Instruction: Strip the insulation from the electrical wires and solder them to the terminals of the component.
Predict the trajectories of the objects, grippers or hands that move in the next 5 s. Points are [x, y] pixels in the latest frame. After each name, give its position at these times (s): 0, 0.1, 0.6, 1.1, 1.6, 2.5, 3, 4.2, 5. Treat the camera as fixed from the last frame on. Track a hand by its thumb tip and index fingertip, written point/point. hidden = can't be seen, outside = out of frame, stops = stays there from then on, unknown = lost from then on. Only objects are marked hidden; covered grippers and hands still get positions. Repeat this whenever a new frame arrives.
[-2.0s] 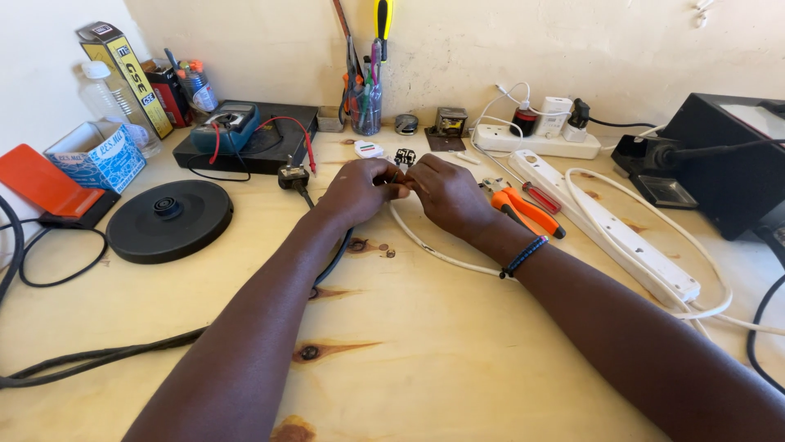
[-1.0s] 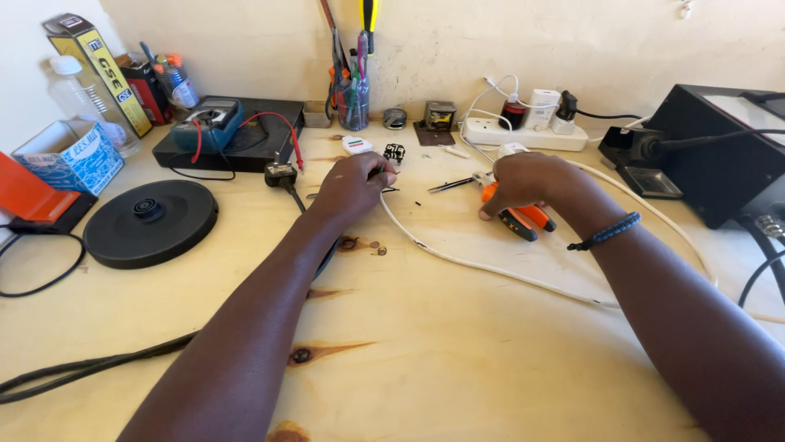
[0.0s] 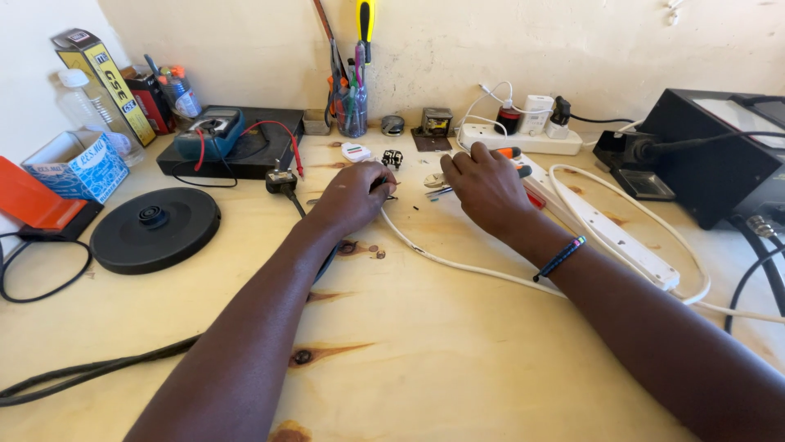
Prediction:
orange-handled cutting pliers: [472, 168] [468, 168] [426, 172] [422, 175] [424, 175] [427, 180] [427, 184] [444, 181] [469, 195]
left hand: [392, 186]/[394, 182] [391, 185]/[394, 182] [391, 172]/[394, 168] [392, 172]/[396, 169] [394, 172]/[398, 167] [396, 171]/[400, 167] [398, 173]/[401, 169] [392, 178]/[395, 175] [387, 175]/[392, 173]
right hand: [468, 184]/[451, 163] [460, 184]/[444, 156] [434, 177]/[433, 158] [431, 182]/[425, 164] [427, 176]/[425, 164] [436, 176]/[425, 164] [433, 189]/[428, 178] [458, 184]/[451, 179] [487, 197]/[477, 186]

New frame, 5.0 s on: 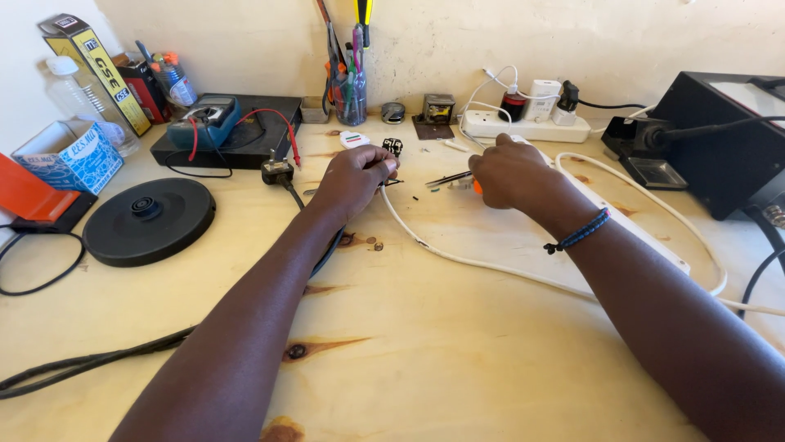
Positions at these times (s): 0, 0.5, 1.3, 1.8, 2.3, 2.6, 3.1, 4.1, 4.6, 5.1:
orange-handled cutting pliers: [477, 187] [518, 191] stops
white power cable: [423, 242] [425, 244] [429, 251] [432, 250] stops
left hand: [391, 165]/[397, 163] [395, 178]/[398, 170] [406, 182]/[409, 175] [406, 180]/[409, 174] [405, 175]/[410, 164] stops
right hand: [495, 188]/[484, 177] [454, 167]/[452, 168] [412, 174]/[414, 174] [415, 176]/[411, 183] [408, 176]/[408, 175] [410, 174]/[411, 171] [415, 173]/[415, 168] [417, 173]/[416, 172] [424, 160]/[419, 166] [469, 176]/[469, 154]

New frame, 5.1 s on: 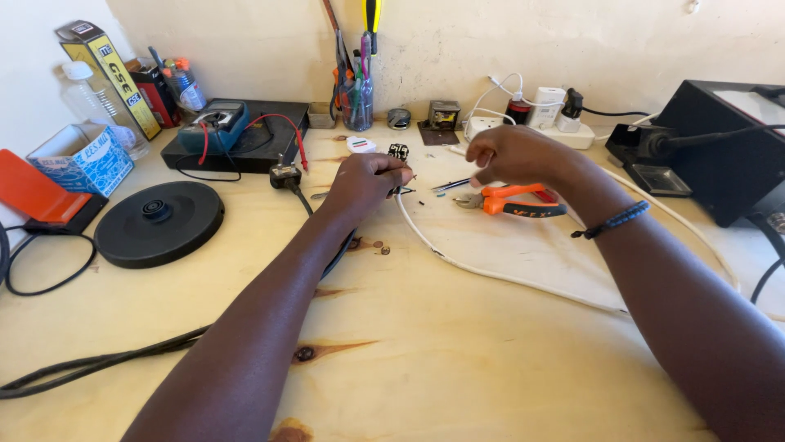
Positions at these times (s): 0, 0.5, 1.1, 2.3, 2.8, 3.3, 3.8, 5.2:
orange-handled cutting pliers: [508, 200] [508, 200] [508, 200] [499, 199] [438, 166] [434, 164] [435, 167] [438, 172]
right hand: [470, 180]/[469, 159] [446, 155]/[435, 146] [415, 171]/[419, 171] [495, 217]/[499, 199] [454, 175]/[453, 161] [447, 176]/[447, 159] [445, 179]/[442, 161] [437, 181]/[448, 169]

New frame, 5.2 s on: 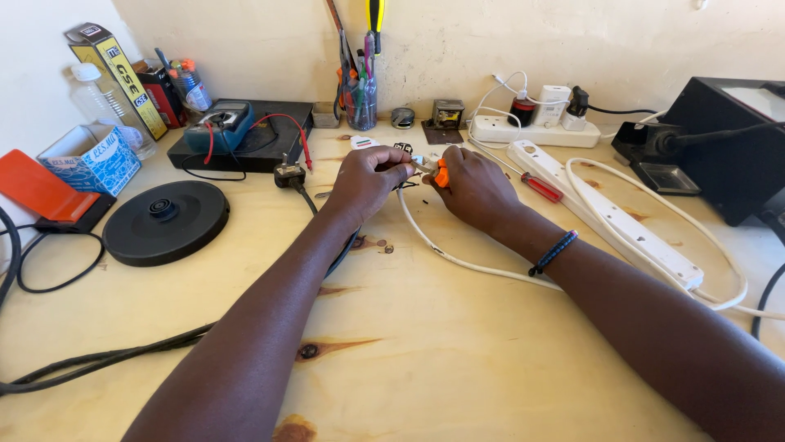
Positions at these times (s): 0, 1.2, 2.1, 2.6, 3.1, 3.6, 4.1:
orange-handled cutting pliers: [440, 174] [467, 177] [480, 178] [538, 199] stops
left hand: [408, 171]/[414, 163] [403, 176]/[407, 168] [405, 180]/[410, 171] [403, 182]/[405, 175] [396, 185]/[400, 178] [397, 180]/[397, 174] [390, 160]/[394, 159]
right hand: [440, 182]/[451, 170] [485, 174]/[479, 166] [499, 182]/[497, 169] [501, 187]/[506, 176] [402, 165]/[405, 168] [413, 157]/[408, 165] [417, 180]/[413, 174]

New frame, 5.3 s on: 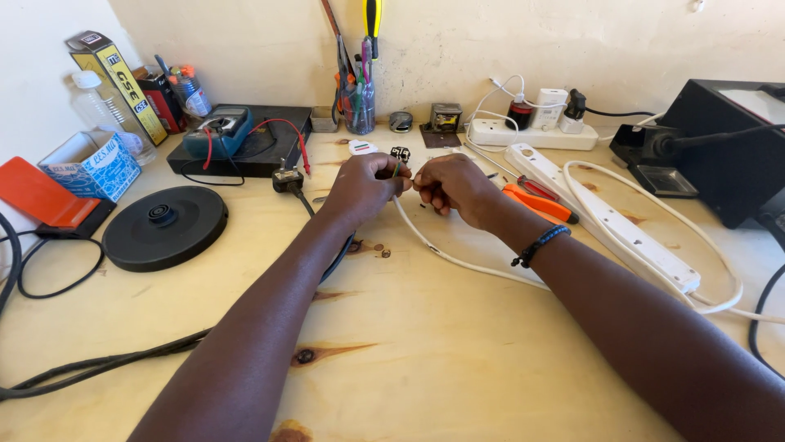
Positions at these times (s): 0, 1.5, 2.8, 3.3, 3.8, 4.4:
black power cable: [340, 259] [339, 256] [189, 339] [192, 337] [193, 335] [341, 257]
left hand: [407, 185]/[408, 175] [400, 177]/[403, 171] [398, 170]/[402, 162] [401, 164]/[406, 160] [406, 172]/[407, 163] [401, 168]/[402, 164]
right hand: [420, 179]/[416, 183] [426, 167]/[420, 166] [421, 175]/[418, 162] [418, 165]/[416, 156] [414, 167]/[419, 172] [486, 171]/[493, 167]

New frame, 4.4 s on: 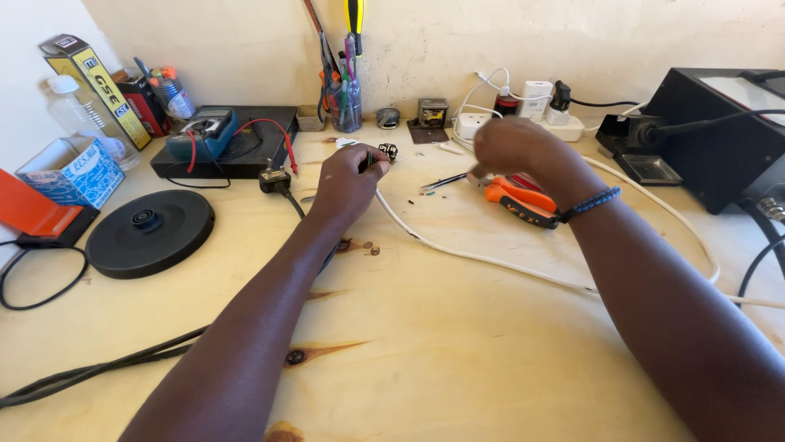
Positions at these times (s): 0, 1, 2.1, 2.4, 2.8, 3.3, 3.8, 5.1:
orange-handled cutting pliers: [515, 200] [431, 139] [412, 158] [413, 158] [412, 158] [410, 159] [409, 159] [409, 166]
black power cable: [329, 258] [338, 251] stops
left hand: [387, 166]/[387, 161] [379, 148]/[386, 151] [384, 153]/[389, 156] stops
right hand: [471, 166]/[478, 162] [419, 155]/[414, 120] [426, 171]/[417, 151] [427, 170]/[418, 150] [425, 173]/[416, 154] [422, 169]/[415, 154] [422, 166]/[415, 155] [408, 168]/[418, 165]

